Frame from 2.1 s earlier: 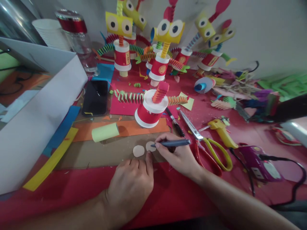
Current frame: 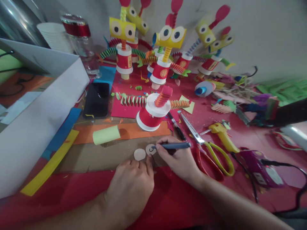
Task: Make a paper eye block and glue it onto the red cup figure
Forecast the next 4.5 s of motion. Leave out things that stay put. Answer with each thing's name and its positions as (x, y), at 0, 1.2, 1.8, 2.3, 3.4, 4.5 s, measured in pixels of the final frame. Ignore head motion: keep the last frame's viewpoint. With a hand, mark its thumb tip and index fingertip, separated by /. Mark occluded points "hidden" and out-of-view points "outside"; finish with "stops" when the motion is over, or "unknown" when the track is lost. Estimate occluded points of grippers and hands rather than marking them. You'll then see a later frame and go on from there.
blue-grey marker pen: (173, 146) (173, 148) (174, 147) (181, 142) (161, 158) (163, 158)
left hand: (141, 167)/(150, 158) (137, 165)/(147, 162) (137, 167)/(148, 159) (142, 178)/(152, 165) (134, 180)/(139, 167) (135, 180)/(138, 171)
right hand: (158, 145)/(157, 147) (159, 147)/(159, 151) (159, 146)/(159, 150) (165, 140)/(165, 143) (146, 156)/(146, 155) (149, 156)/(148, 157)

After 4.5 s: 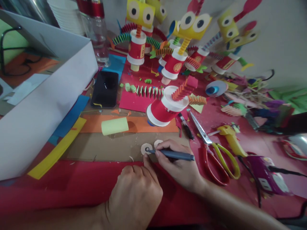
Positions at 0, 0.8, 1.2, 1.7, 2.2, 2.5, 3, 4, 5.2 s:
blue-grey marker pen: (172, 155) (171, 154) (172, 153) (172, 154) (192, 150) (174, 154) (171, 154) (172, 155) (175, 154)
left hand: (141, 174)/(144, 165) (138, 176)/(144, 169) (139, 176)/(145, 166) (140, 175)/(145, 165) (140, 173)/(148, 159) (140, 175)/(146, 162) stops
right hand: (157, 151)/(156, 152) (156, 150)/(155, 150) (157, 150)/(156, 150) (157, 150)/(157, 151) (176, 143)/(175, 141) (160, 149)/(158, 150) (158, 150)/(156, 151) (159, 150)/(157, 153) (162, 147)/(160, 151)

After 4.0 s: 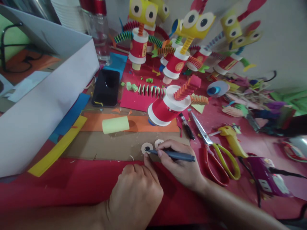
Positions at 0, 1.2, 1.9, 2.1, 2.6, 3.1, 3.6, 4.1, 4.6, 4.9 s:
blue-grey marker pen: (173, 155) (176, 153) (191, 144) (190, 141) (186, 146) stops
left hand: (142, 173)/(145, 163) (142, 178)/(147, 163) (151, 177)/(160, 156) (162, 181)/(161, 153) (155, 177)/(160, 153) (155, 177)/(159, 155) (157, 177)/(158, 152) stops
right hand: (160, 150)/(158, 153) (163, 147)/(161, 151) (179, 137)/(175, 139) (175, 139)/(175, 138) (171, 144)/(171, 146) stops

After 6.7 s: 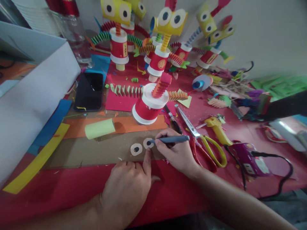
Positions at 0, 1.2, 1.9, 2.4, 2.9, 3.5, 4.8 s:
blue-grey marker pen: (171, 139) (171, 139) (173, 137) (174, 138) (161, 152) (157, 152) (158, 150)
left hand: (148, 174)/(149, 150) (148, 174)/(149, 150) (147, 175)/(149, 151) (144, 178)/(146, 158) (135, 183)/(136, 168) (133, 180)/(138, 165) (132, 180)/(135, 171)
right hand: (157, 141)/(157, 143) (157, 140)/(155, 142) (160, 138)/(160, 141) (160, 137)/(160, 139) (147, 150)/(145, 150) (144, 151)/(143, 150) (145, 150)/(143, 149)

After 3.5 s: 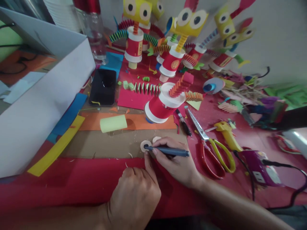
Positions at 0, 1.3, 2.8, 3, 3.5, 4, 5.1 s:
blue-grey marker pen: (168, 151) (169, 149) (190, 136) (190, 136) (181, 140) (207, 143) (182, 146)
left hand: (142, 176)/(147, 161) (141, 175)/(144, 167) (162, 186)/(162, 179) (173, 203)/(174, 201) (171, 179)/(168, 179) (124, 114)/(126, 105) (153, 145)/(159, 142)
right hand: (155, 149)/(153, 148) (155, 147)/(154, 147) (177, 132)/(178, 138) (177, 133)/(177, 140) (174, 133)/(169, 130) (191, 135)/(185, 132) (181, 152)/(173, 144)

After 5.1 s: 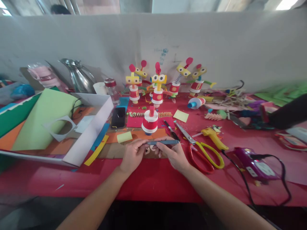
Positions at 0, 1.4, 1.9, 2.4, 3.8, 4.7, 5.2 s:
blue-grey marker pen: (162, 142) hidden hidden (104, 129) hidden hidden hidden
yellow hot glue gun: (213, 137) (213, 137) (213, 137) (213, 137) (213, 137) (211, 133) (220, 134)
left hand: (147, 144)/(151, 143) (131, 136)/(137, 135) (131, 142)/(140, 135) (105, 133)/(102, 126) (107, 132)/(113, 130) (116, 133)/(117, 133) (126, 139)/(126, 133)
right hand: (158, 144)/(156, 142) (163, 143)/(158, 141) (159, 145)/(158, 147) (184, 137)/(178, 137) (203, 139)/(199, 135) (215, 141)/(214, 138) unknown

